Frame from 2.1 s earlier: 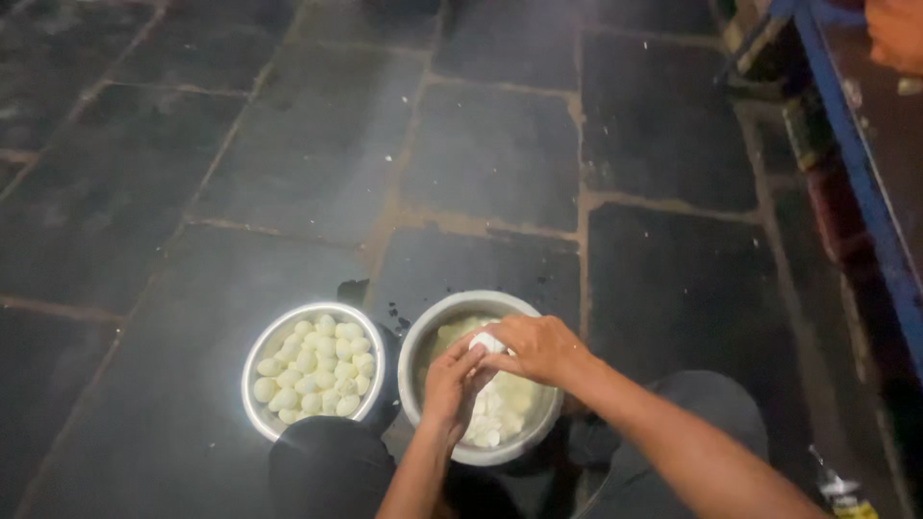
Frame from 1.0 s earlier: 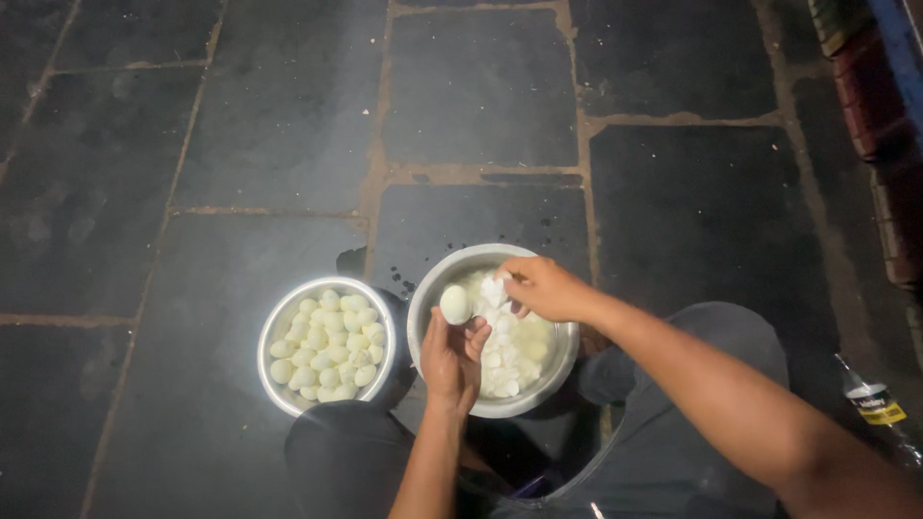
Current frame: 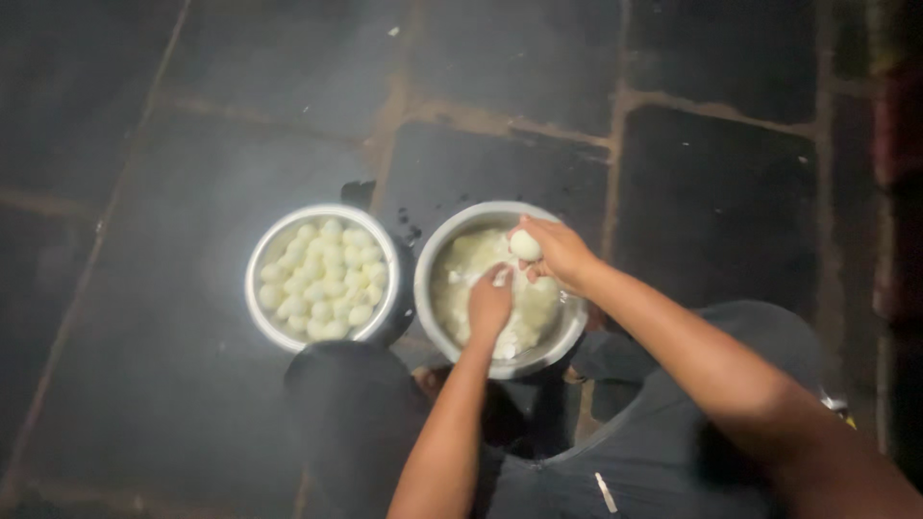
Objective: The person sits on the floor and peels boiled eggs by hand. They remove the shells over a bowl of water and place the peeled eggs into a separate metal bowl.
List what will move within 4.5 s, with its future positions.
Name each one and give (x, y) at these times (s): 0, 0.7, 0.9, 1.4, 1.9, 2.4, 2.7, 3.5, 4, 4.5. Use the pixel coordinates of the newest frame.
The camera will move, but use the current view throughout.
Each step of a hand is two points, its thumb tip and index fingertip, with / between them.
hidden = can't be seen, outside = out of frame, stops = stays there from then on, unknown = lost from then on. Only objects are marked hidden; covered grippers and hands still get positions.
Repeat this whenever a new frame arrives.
white boiled egg: hidden hidden hidden hidden hidden hidden (509, 293) (520, 288) (529, 303) (507, 301)
left hand: (514, 271)/(505, 263) (449, 250)/(446, 245) (459, 243)/(461, 241) (469, 239)/(470, 239) (470, 235)/(472, 235) (475, 236)/(478, 236) (493, 244)/(489, 242) (515, 288)/(508, 284) (530, 298)/(536, 282) (527, 278)/(539, 264)
right hand: (526, 216)/(512, 237) (524, 227)/(520, 225) (536, 288)/(540, 288) (480, 338)/(486, 310) (524, 273)/(525, 278) (487, 348)/(494, 330) (503, 303)/(512, 291) (515, 299)/(513, 277) (526, 299)/(530, 307) (523, 335)/(505, 294)

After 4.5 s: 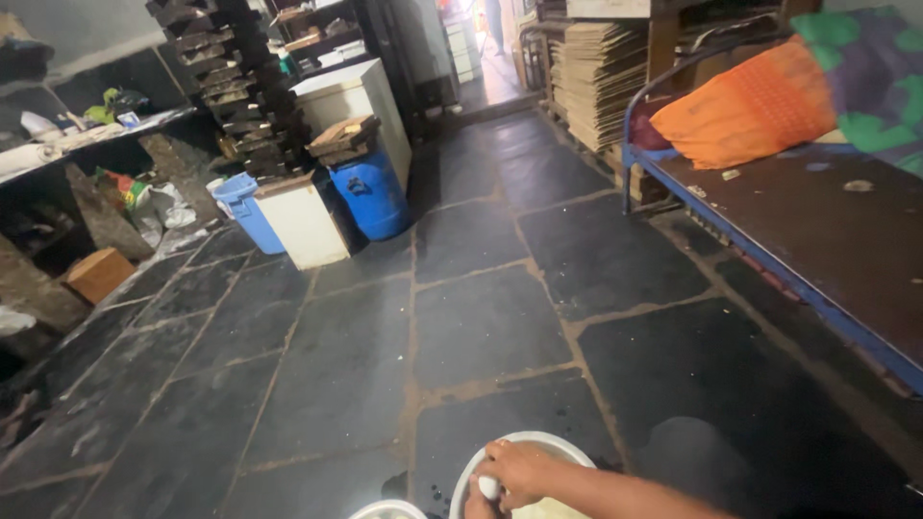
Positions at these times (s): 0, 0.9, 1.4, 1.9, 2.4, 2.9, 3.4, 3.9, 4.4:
white boiled egg: (489, 487) (498, 480) (498, 483) (498, 480) (502, 477) (502, 471) (503, 463) stops
left hand: (498, 463)/(506, 451) (487, 479)/(498, 472) (486, 479)/(490, 474) (490, 480)/(492, 474) (489, 475)/(496, 469) (494, 474)/(496, 462) (502, 475)/(493, 459) (510, 474)/(496, 455) (516, 475)/(502, 452)
right hand: (507, 507)/(481, 479) (500, 495)/(508, 475) (504, 477)/(515, 482) (507, 474)/(508, 469) (508, 465)/(510, 463) (508, 456)/(502, 452) (516, 447)/(508, 446) (514, 442)/(505, 433) (506, 453)/(507, 452)

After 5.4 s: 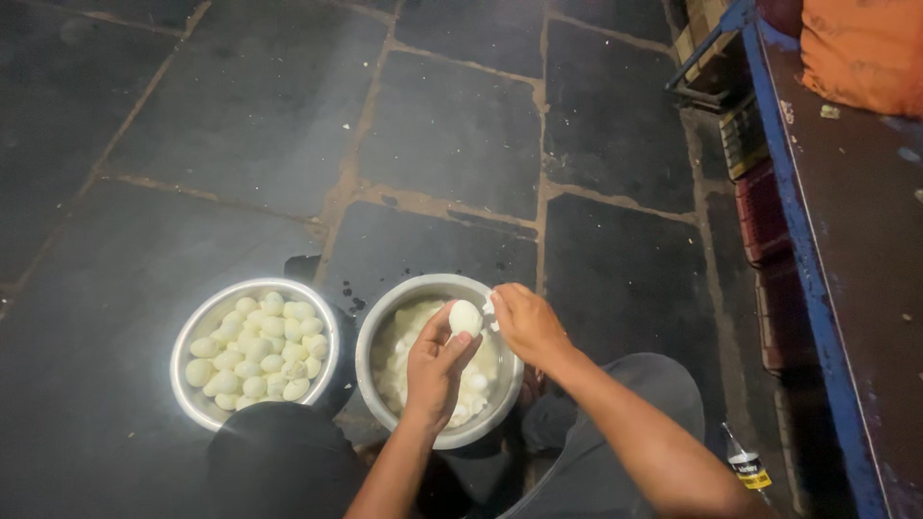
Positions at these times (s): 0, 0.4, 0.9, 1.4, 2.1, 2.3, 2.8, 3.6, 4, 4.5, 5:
left hand: (465, 336)/(459, 304) (474, 339)/(467, 311) (464, 335)/(451, 301) (477, 340)/(468, 318) (466, 337)/(464, 310) (471, 338)/(465, 309) (470, 337)/(456, 307) (466, 330)/(457, 312) (461, 326)/(464, 313) (441, 319)/(471, 320) (453, 324)/(469, 316)
right hand: (493, 296)/(490, 290) (478, 313)/(475, 311) (493, 306)/(488, 300) (491, 303)/(490, 303) (493, 300)/(489, 296) (480, 318)/(479, 306) (479, 328)/(475, 310) (478, 333)/(472, 292) (481, 328)/(472, 293) (474, 331)/(466, 297) (487, 323)/(475, 304)

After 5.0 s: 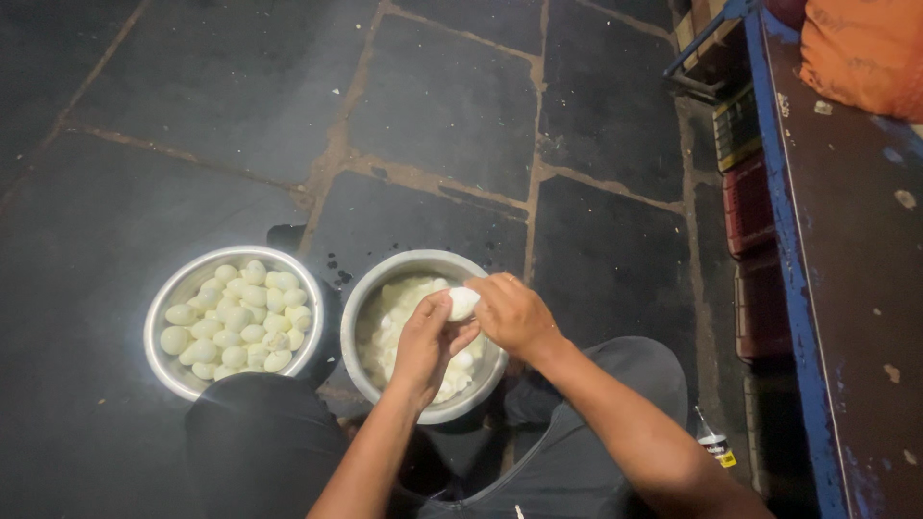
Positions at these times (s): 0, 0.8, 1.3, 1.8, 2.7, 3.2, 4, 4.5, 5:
white boiled egg: (460, 303) (454, 303) (456, 306) (435, 299) (450, 336) (456, 350) (370, 259) hidden hidden
white boiled egg: hidden hidden hidden hidden hidden hidden (421, 329) (414, 321) (400, 313)
left hand: (443, 301)/(460, 293) (451, 303)/(454, 285) (464, 317)/(459, 287) (446, 309)/(433, 276) (395, 309)/(384, 311) (410, 310)/(405, 303) (422, 333)/(420, 316) (395, 305)/(405, 310) (383, 300)/(400, 317)
right hand: (480, 301)/(469, 281) (473, 307)/(468, 291) (486, 280)/(479, 279) (467, 288)/(462, 278) (451, 372)/(452, 369) (446, 344)/(445, 343) (385, 244)/(370, 239) (412, 331)/(395, 308) (448, 286)/(442, 285)

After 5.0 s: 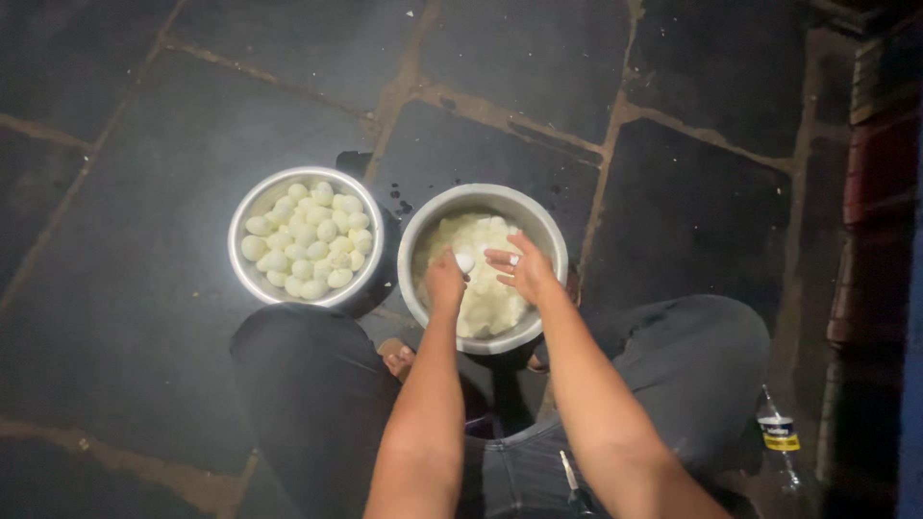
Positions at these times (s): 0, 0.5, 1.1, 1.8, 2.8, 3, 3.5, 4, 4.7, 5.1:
white boiled egg: (463, 262) (464, 267) (481, 278) (522, 275) (511, 263) (515, 263) (526, 252) (526, 258) stops
left hand: (447, 248)/(463, 266) (452, 251)/(464, 268) (477, 270)/(483, 258) (502, 250)/(521, 254) (505, 253)/(507, 246) (507, 256)/(509, 247) (517, 257)/(518, 232) (522, 261)/(522, 237) stops
right hand: (514, 238)/(508, 236) (497, 265)/(503, 242) (484, 273)/(489, 282) (518, 298)/(524, 265) (531, 267)/(522, 251) (536, 260)/(535, 257) (550, 253)/(539, 240) (546, 264)/(541, 249) (557, 260)/(551, 250) (547, 259)/(545, 252)

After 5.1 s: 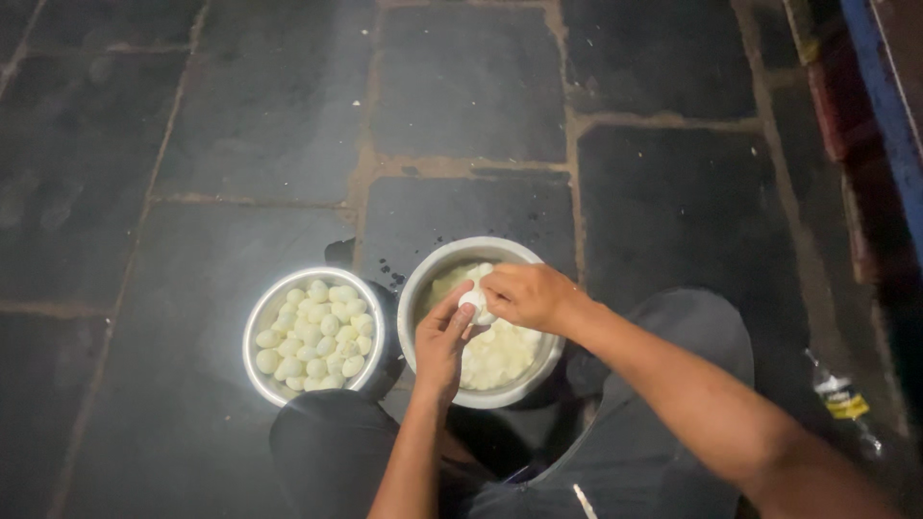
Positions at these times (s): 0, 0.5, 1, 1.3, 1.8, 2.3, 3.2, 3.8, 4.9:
left hand: (470, 307)/(471, 284) (472, 310)/(474, 287) (483, 316)/(478, 289) (485, 319)/(480, 289) (490, 323)/(482, 292) (498, 318)/(481, 290) (491, 326)/(474, 287) (497, 318)/(482, 288) (489, 320)/(472, 285)
right hand: (488, 299)/(487, 292) (489, 304)/(486, 297) (490, 306)/(485, 299) (497, 295)/(492, 289) (497, 300)/(492, 292) (501, 289)/(493, 284) (515, 274)/(502, 259) (491, 284)/(485, 277) (507, 274)/(503, 266)

